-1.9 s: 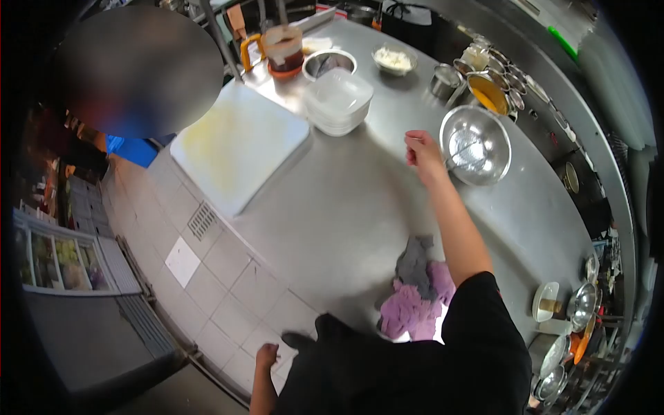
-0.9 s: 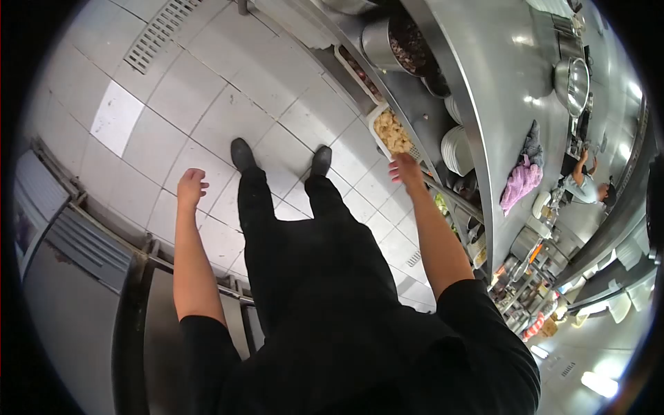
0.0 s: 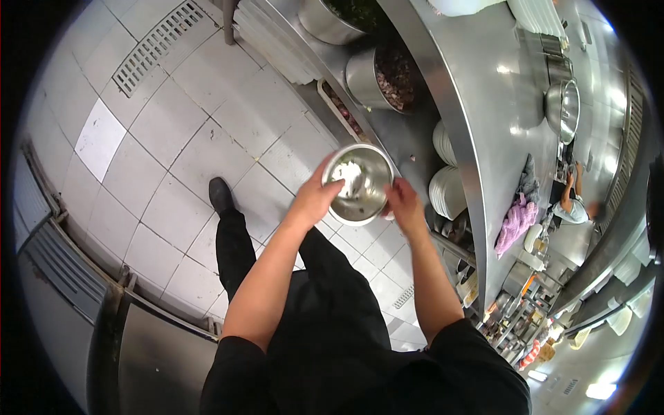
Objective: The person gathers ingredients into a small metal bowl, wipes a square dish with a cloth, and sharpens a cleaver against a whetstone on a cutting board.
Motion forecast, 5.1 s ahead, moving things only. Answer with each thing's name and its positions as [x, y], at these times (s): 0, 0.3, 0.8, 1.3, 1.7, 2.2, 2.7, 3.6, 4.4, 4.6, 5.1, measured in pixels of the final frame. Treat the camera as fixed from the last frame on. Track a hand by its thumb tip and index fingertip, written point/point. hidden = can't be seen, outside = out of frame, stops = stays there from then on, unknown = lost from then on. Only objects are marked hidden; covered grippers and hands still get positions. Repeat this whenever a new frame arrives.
small steel bowl with green flecks: [359, 184] [356, 135] [352, 139] [314, 143] [264, 174] [230, 129] [275, 7] [168, 37] [243, 14] [210, 43] [271, 46]
small steel bowl with wide rim: [358, 189] hidden hidden hidden hidden [182, 134] [148, 54] hidden [94, 78] [109, 64] [168, 16]
handful of diced meat: hidden hidden hidden [305, 145] [223, 190] [181, 122] outside hidden [91, 80] [104, 63] [158, 18]
left hand: [345, 182]/[334, 157] [339, 136]/[324, 114] [336, 127]/[324, 112] [287, 123]/[276, 122] [174, 175]/[193, 152] [116, 104]/[148, 94] [94, 49]/[128, 52] unknown
right hand: [388, 184]/[388, 179] [389, 69]/[402, 56] [402, 59]/[411, 52] [331, 125]/[331, 114] [282, 159]/[305, 153] [253, 90]/[277, 92] outside outside outside/[228, 1] [180, 36]/[188, 42] [248, 37]/[252, 42]

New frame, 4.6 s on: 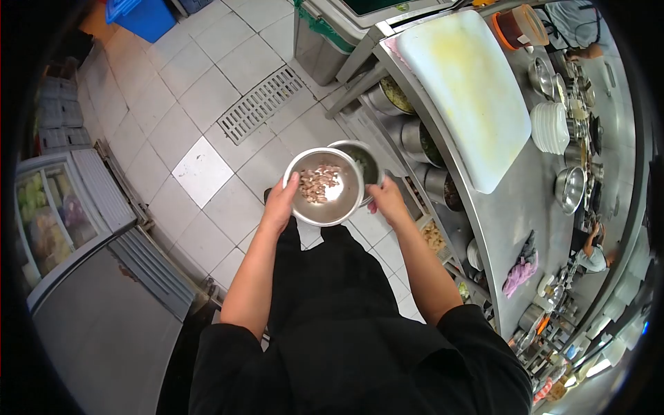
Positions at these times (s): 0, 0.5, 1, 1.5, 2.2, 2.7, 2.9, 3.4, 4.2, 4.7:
small steel bowl with green flecks: [360, 166] [389, 166] [360, 177] [346, 169] [395, 148] [358, 149] [350, 149] [358, 139] [467, 219] [498, 216]
small steel bowl with wide rim: [324, 186] [358, 169] [337, 157] [319, 161] [376, 150] [334, 151] [325, 151] [331, 138] [373, 211] [503, 194]
handful of diced meat: [319, 183] [350, 166] hidden hidden hidden hidden hidden hidden [362, 203] [493, 189]
handful of chopped greens: hidden hidden hidden hidden [388, 140] [348, 145] [340, 145] [348, 135] hidden hidden
handful of yellow shredded vegetable: hidden hidden hidden hidden hidden hidden [401, 101] [399, 109] [473, 220] hidden
left hand: [293, 173]/[301, 171] [332, 153]/[333, 153] [327, 157]/[330, 157] [318, 155]/[322, 155] [368, 127]/[367, 128] [331, 134]/[330, 135] [321, 136]/[324, 138] [329, 123]/[333, 126] [391, 193]/[377, 189] [506, 172]/[487, 173]
right hand: [368, 184]/[368, 183] [393, 181]/[391, 181] [391, 179]/[390, 180] [432, 127]/[442, 116] [398, 134]/[404, 124] [410, 85]/[418, 75] [402, 81]/[412, 71] [398, 111]/[408, 104] [490, 244]/[494, 242] [531, 227]/[531, 225]

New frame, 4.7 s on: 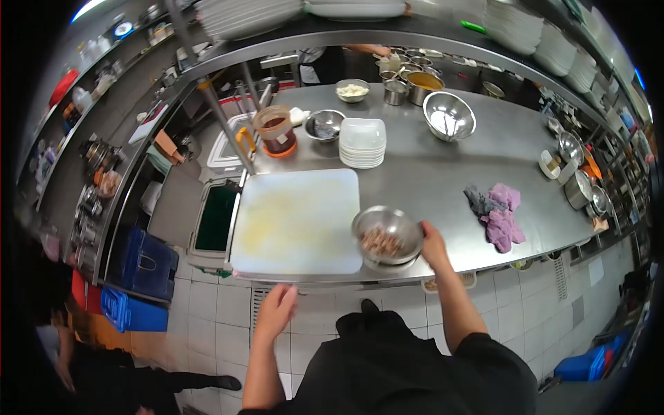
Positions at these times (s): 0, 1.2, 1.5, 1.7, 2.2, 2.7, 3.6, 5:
small steel bowl with green flecks: [389, 259] [379, 135] [375, 112] [375, 112] [375, 112] [375, 112] hidden hidden
small steel bowl with wide rim: [387, 236] [373, 103] stops
handful of diced meat: [380, 242] [372, 106] stops
white square dish: [362, 136] [365, 124] [397, 132] [412, 169] [413, 193] [413, 193] [415, 195] [409, 152]
green cloth: hidden hidden hidden hidden outside outside [459, 150] outside
left hand: [292, 289]/[295, 295] [308, 359]/[308, 364] [306, 368]/[298, 368] [307, 360]/[300, 361] [285, 310]/[287, 317] [372, 248]/[369, 259] [399, 195]/[389, 194] [399, 170]/[394, 174]
right hand: [412, 233]/[414, 228] [383, 110]/[386, 108] [420, 130]/[423, 131] [434, 165]/[437, 167] [474, 98]/[472, 83] unknown

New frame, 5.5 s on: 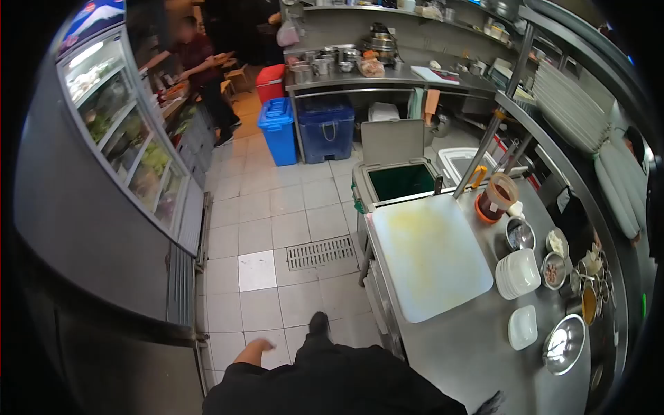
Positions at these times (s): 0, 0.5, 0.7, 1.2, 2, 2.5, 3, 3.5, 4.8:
steel cleaver: [441, 71] [441, 71] [441, 71] [441, 71] [441, 71] [441, 71] [441, 71] [438, 69] [451, 80]
left hand: [280, 348]/[271, 345] [271, 256]/[279, 254] [283, 196]/[287, 195] [253, 205]/[248, 212] [362, 99]/[361, 102] [384, 115]/[381, 118] [439, 86]/[440, 89] [449, 76]/[449, 78] [454, 75]/[448, 71]

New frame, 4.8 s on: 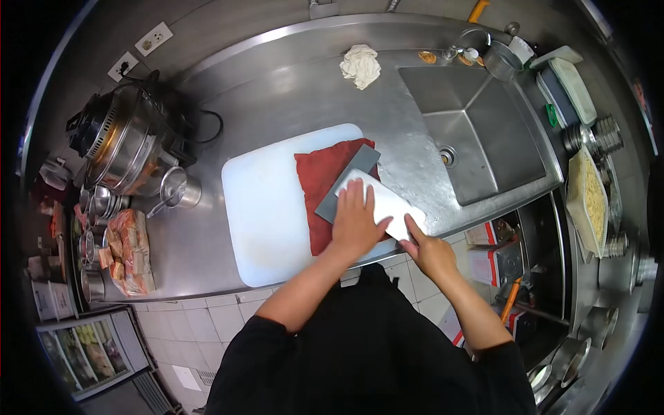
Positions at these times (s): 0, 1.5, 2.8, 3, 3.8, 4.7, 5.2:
steel cleaver: [381, 204] [386, 199] [339, 154] [386, 201] [338, 158] stops
left hand: [388, 220]/[367, 187] [395, 213]/[374, 183] [344, 162]/[320, 139] [394, 215]/[372, 185] [344, 164]/[320, 144] [345, 163]/[319, 143] [341, 160]/[315, 141]
right hand: [399, 242]/[404, 213] [409, 237]/[412, 209] [363, 184]/[362, 160] [405, 233]/[405, 204] [365, 190]/[364, 166] [360, 183]/[358, 159] [359, 184]/[357, 158]

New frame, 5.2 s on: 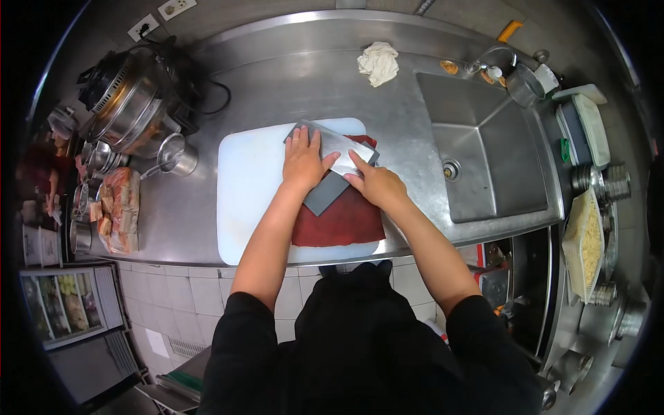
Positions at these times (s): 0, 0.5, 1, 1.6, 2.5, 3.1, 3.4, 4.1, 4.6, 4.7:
steel cleaver: [334, 148] [337, 150] [354, 153] [370, 180] [343, 152] [355, 167] [417, 198] [384, 172] [387, 180] [394, 189]
left hand: [337, 154]/[316, 130] [345, 159]/[324, 134] [360, 162]/[341, 134] [376, 194]/[358, 163] [349, 159]/[328, 132] [357, 176]/[336, 148] [415, 202]/[397, 172] [373, 176]/[356, 149] [382, 189]/[358, 163] [384, 191]/[361, 166]
right hand: [350, 181]/[354, 155] [356, 185]/[361, 160] [371, 189]/[377, 161] [390, 223]/[395, 195] [362, 186]/[365, 160] [370, 203]/[375, 175] [441, 236]/[446, 206] [401, 202]/[407, 205] [412, 211]/[413, 203] [418, 218]/[419, 210]

